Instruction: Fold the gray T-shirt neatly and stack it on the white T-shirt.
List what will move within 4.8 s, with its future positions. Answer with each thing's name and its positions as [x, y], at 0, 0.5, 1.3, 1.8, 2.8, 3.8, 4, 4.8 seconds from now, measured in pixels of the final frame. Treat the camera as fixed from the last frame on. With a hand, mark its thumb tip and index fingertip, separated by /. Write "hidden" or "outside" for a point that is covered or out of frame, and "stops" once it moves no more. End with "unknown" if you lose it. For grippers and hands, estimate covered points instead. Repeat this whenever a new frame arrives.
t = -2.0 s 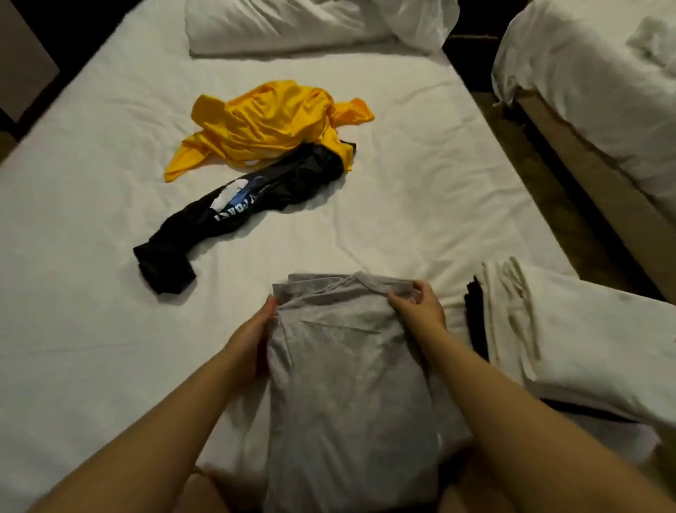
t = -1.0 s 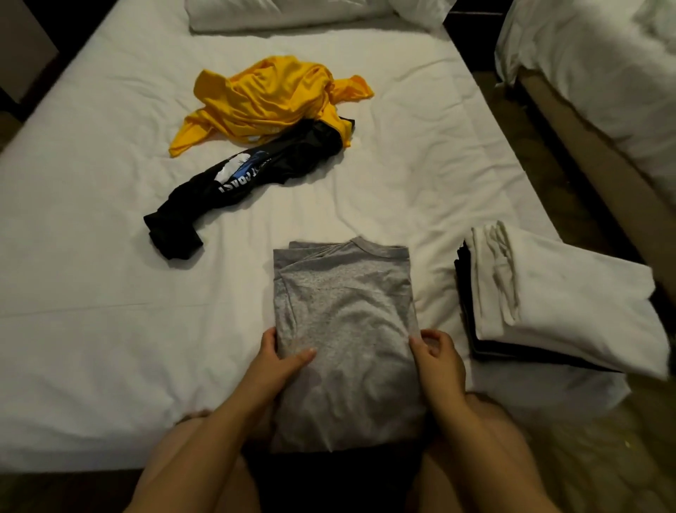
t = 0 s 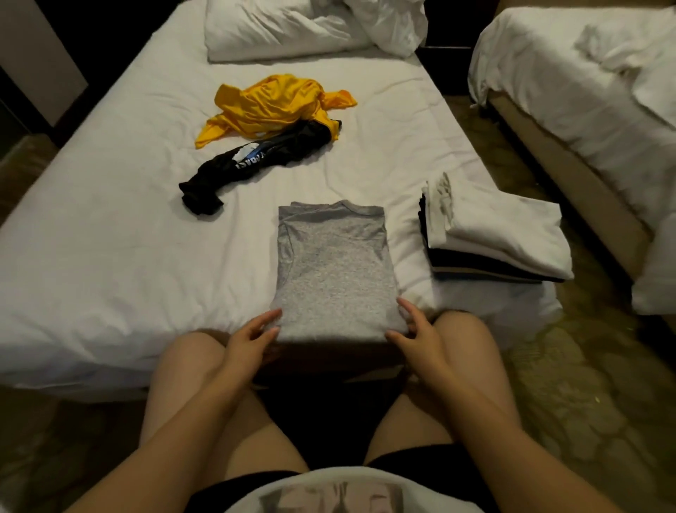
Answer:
gray T-shirt: [335, 273] [333, 293] [332, 292] [336, 257] [331, 258] [419, 186] [508, 173] [509, 210]
left hand: [278, 328]/[280, 308] [282, 363]/[283, 331] [279, 322]/[281, 326] [290, 224]/[285, 235] [326, 254]/[323, 245] [365, 177]/[360, 152] [460, 156]/[447, 130] [503, 191]/[508, 162]
right hand: [386, 332]/[392, 301] [385, 361]/[383, 344] [405, 319]/[398, 316] [382, 228]/[384, 237] [336, 252]/[343, 233] [467, 178]/[481, 145] [563, 165]/[577, 136] [516, 192]/[519, 173]

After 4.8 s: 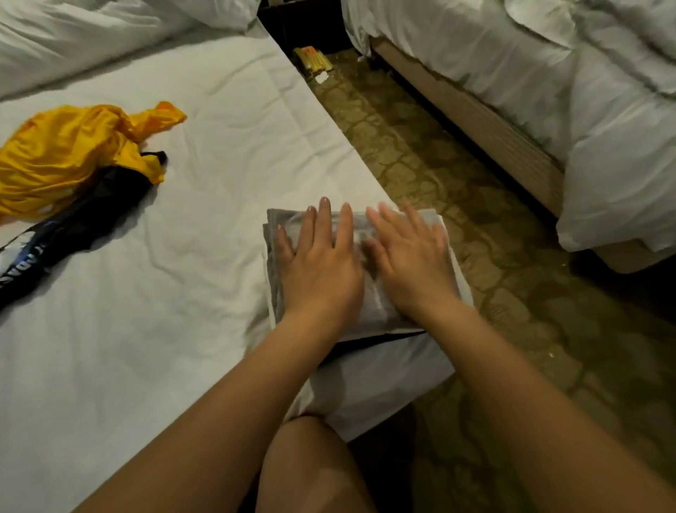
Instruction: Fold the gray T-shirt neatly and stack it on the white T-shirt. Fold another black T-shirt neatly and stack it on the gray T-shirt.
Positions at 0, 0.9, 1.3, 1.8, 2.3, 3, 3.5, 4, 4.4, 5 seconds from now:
black printed T-shirt: [53, 241] [53, 241] [53, 241] [53, 241] [52, 247] [10, 279] [55, 328] [125, 359] [75, 274] outside
left hand: [351, 242]/[346, 195] [241, 292]/[216, 245] outside outside outside outside outside outside unknown
right hand: [371, 233]/[372, 199] [266, 259]/[271, 235] [33, 361]/[57, 319] outside [4, 339]/[31, 308] outside outside unknown

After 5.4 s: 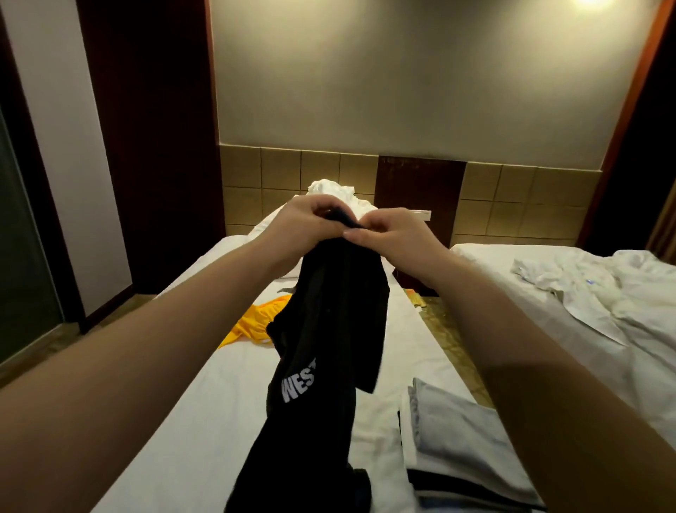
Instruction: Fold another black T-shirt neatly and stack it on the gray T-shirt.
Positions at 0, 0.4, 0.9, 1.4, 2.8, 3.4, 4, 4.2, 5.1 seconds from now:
black printed T-shirt: [322, 360] [356, 369] [323, 375] [328, 365] [318, 323] [313, 425] [294, 447] [286, 417] [285, 285]
left hand: [347, 227]/[357, 218] [322, 295]/[330, 295] [283, 306]/[289, 310] [245, 276]/[256, 280] [219, 153]/[228, 175] [308, 275]/[322, 284] [292, 281]/[304, 302] [291, 290]/[300, 299] [287, 156]/[278, 132]
right hand: [342, 229]/[344, 238] [344, 234]/[348, 246] [397, 197]/[391, 206] [405, 205]/[399, 222] [412, 167]/[406, 184] [313, 268]/[306, 263] [293, 308]/[286, 281] [287, 330]/[280, 301] [290, 114]/[286, 130]

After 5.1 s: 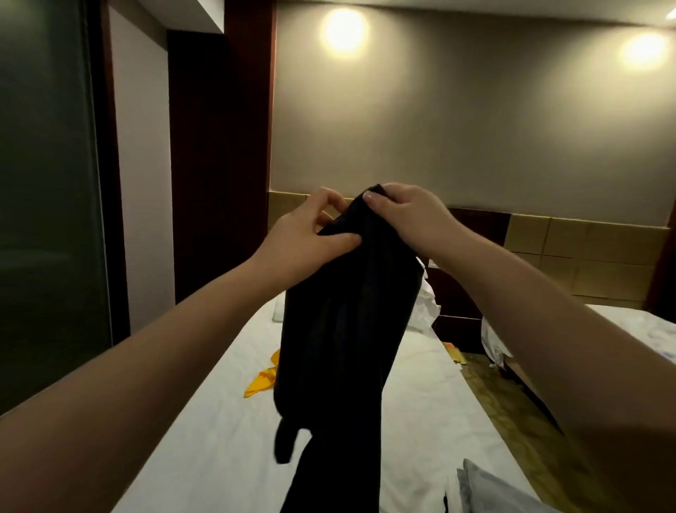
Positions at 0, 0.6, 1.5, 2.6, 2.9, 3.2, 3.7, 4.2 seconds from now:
black printed T-shirt: [340, 349] [397, 371] [404, 410] [367, 385] [385, 382] [398, 380] [391, 420] [365, 379]
left hand: [358, 229]/[350, 206] [358, 300]/[355, 295] [320, 322]/[331, 320] [302, 287]/[306, 291] [291, 259]/[292, 262] [291, 261]/[295, 264] [295, 305]/[299, 292] [295, 282]/[297, 279]
right hand: [362, 189]/[355, 201] [386, 209]/[382, 223] [454, 263]/[451, 268] [438, 270]/[433, 262] [449, 250]/[443, 246] [443, 254]/[448, 256] [455, 295]/[454, 291] [435, 255]/[425, 251]

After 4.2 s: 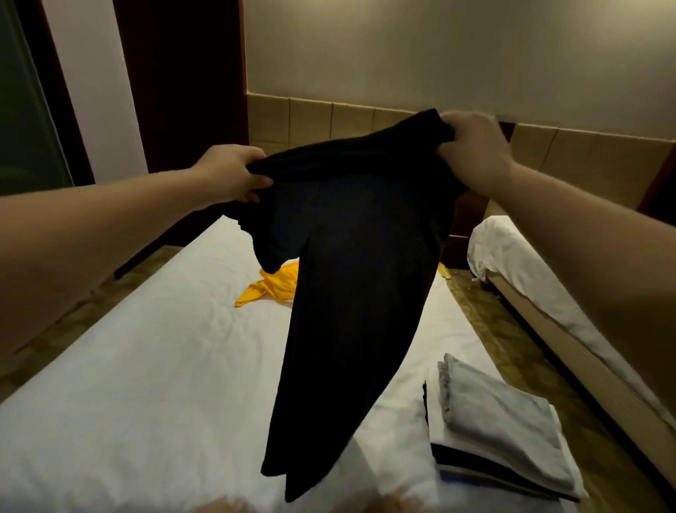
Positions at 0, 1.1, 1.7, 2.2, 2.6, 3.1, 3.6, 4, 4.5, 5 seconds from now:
black printed T-shirt: [354, 280] [340, 454] outside outside outside outside outside outside outside outside
left hand: [272, 175]/[275, 173] [233, 415]/[241, 419] outside outside outside outside outside outside outside outside
right hand: [441, 140]/[428, 136] [392, 428]/[399, 434] outside outside outside outside outside outside outside outside

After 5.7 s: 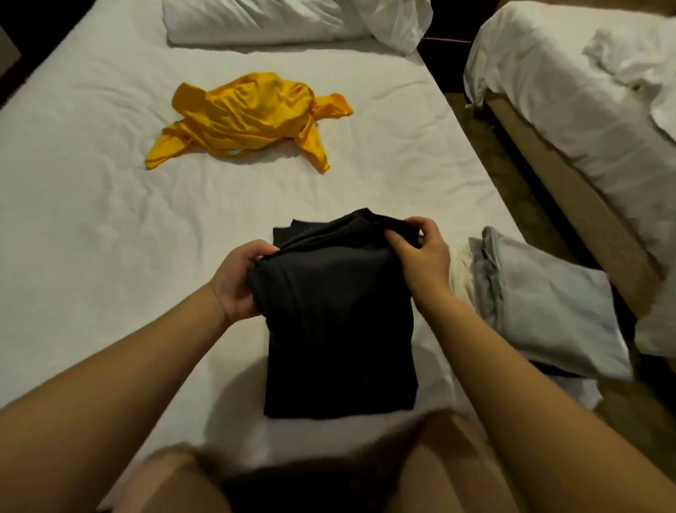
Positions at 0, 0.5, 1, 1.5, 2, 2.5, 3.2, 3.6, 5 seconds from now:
left hand: [290, 247]/[301, 261] [291, 253]/[304, 250] [282, 239]/[259, 237] [290, 230]/[289, 226] [296, 229]/[291, 229] [314, 221]/[313, 227] [287, 213]/[275, 215] [298, 309]/[267, 277] [275, 393]/[279, 373]
right hand: [387, 230]/[400, 223] [377, 238]/[385, 224] [367, 242]/[381, 225] [328, 241]/[313, 209] [374, 243]/[373, 240] [379, 240]/[371, 236] [370, 233]/[374, 222] [370, 272]/[399, 257] [414, 378]/[411, 368]

